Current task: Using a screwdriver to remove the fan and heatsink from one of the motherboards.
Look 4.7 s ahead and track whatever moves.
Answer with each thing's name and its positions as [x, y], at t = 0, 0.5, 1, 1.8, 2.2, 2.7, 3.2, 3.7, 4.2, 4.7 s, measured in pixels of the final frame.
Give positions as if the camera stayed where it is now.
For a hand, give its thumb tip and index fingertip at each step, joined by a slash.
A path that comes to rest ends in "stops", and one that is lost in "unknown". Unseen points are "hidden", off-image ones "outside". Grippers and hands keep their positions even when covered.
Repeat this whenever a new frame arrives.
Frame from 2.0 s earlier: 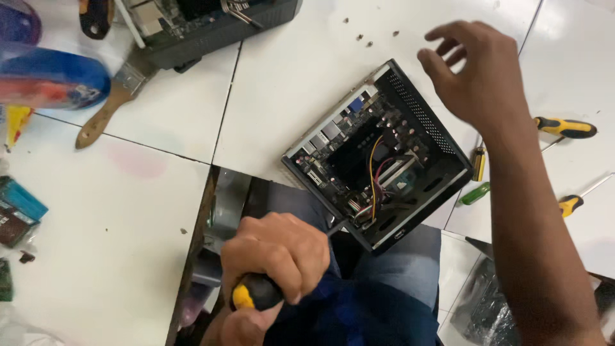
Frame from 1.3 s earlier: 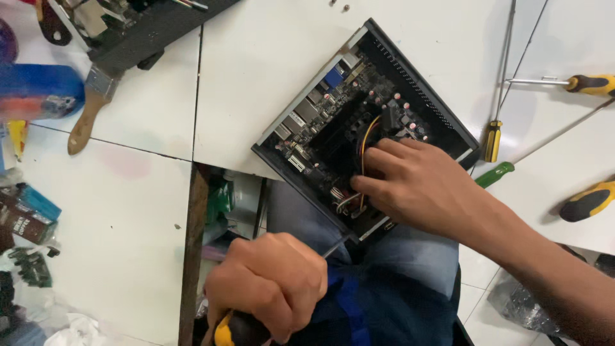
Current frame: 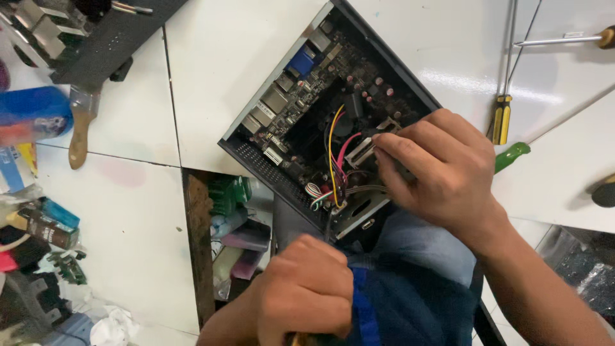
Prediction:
black and yellow screwdriver: [307, 322] [296, 314] [295, 317] [303, 326] [289, 315] [286, 314] [288, 314] [267, 297] [278, 317] [269, 300]
open black mini computer case: [340, 123] [335, 121] [337, 125] [342, 125] [340, 121] [332, 123] [329, 130] [318, 134] [312, 141] [298, 146]
small motherboard with black heatsink and fan: [331, 117] [326, 114] [328, 118] [333, 118] [332, 114] [324, 116] [320, 123] [309, 132] [301, 141] [290, 148]
left hand: [336, 323]/[320, 324] [308, 305]/[314, 319] [309, 337]/[325, 314] outside/[324, 316] [307, 334]/[315, 304] outside/[308, 282] outside/[287, 292] [259, 326]/[304, 287] outside/[352, 307] [300, 323]/[298, 284]
right hand: [375, 140]/[378, 142] [376, 138]/[379, 142] [375, 134]/[378, 141] [374, 136]/[378, 144] [374, 136]/[379, 142] [378, 140]/[384, 147] [384, 140]/[387, 146] [382, 141]/[383, 147] [380, 143]/[383, 150] [384, 226]/[383, 210]

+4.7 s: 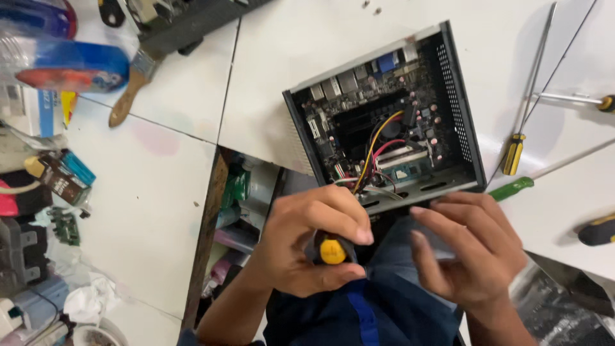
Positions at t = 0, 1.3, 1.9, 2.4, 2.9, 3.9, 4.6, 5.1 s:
black and yellow screwdriver: [332, 249] [316, 244] [299, 256] [297, 242] [295, 249] [309, 246] [290, 237] [295, 240]
open black mini computer case: [384, 125] [376, 147] [391, 141] stops
small motherboard with black heatsink and fan: [377, 126] [367, 142] [376, 132] [374, 131] [377, 131] [377, 131] [377, 130] [380, 127]
left hand: [361, 270]/[359, 240] [355, 255]/[318, 224] [301, 272]/[326, 244] [346, 287]/[348, 245] [342, 266]/[323, 240] [310, 285]/[342, 245] [353, 257]/[326, 251] [360, 255]/[326, 253]
right hand: [415, 220]/[415, 207] [448, 97]/[433, 35] [462, 133]/[481, 67] [458, 130]/[476, 69] [460, 129]/[479, 69] [460, 129]/[479, 69] [459, 122]/[481, 63] [458, 121]/[481, 64]

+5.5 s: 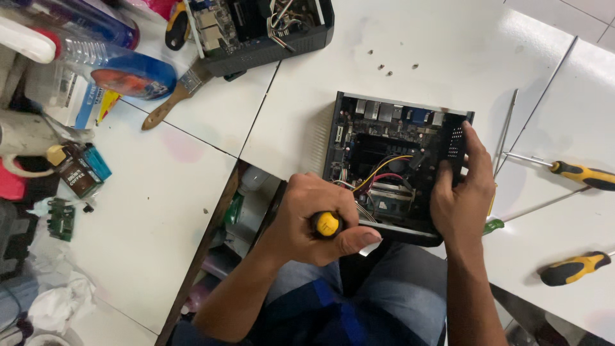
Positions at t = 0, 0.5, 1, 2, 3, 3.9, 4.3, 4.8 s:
black and yellow screwdriver: [327, 224] [328, 221] [328, 227] [195, 305] [328, 113] [330, 107] [328, 109] [326, 111]
open black mini computer case: [397, 168] [396, 168] [396, 168] [392, 167] [393, 168] [398, 160] [402, 160] [408, 154]
small motherboard with black heatsink and fan: [388, 158] [388, 157] [388, 158] [386, 157] [387, 158] [393, 152] [401, 152] [404, 149]
small metal screw: hidden hidden hidden [371, 178] [378, 12] stops
left hand: [380, 234]/[351, 238] [379, 232]/[350, 236] [383, 238]/[352, 242] [234, 345]/[250, 311] [346, 107]/[340, 89] [345, 98]/[334, 96] [344, 99]/[339, 104] [343, 104]/[336, 102]
right hand: [449, 162]/[469, 121] [447, 162]/[468, 121] [447, 162]/[468, 120] [377, 175]/[372, 161] [374, 184]/[378, 143] [388, 183]/[382, 140] [401, 186]/[399, 142] [410, 186]/[398, 141]

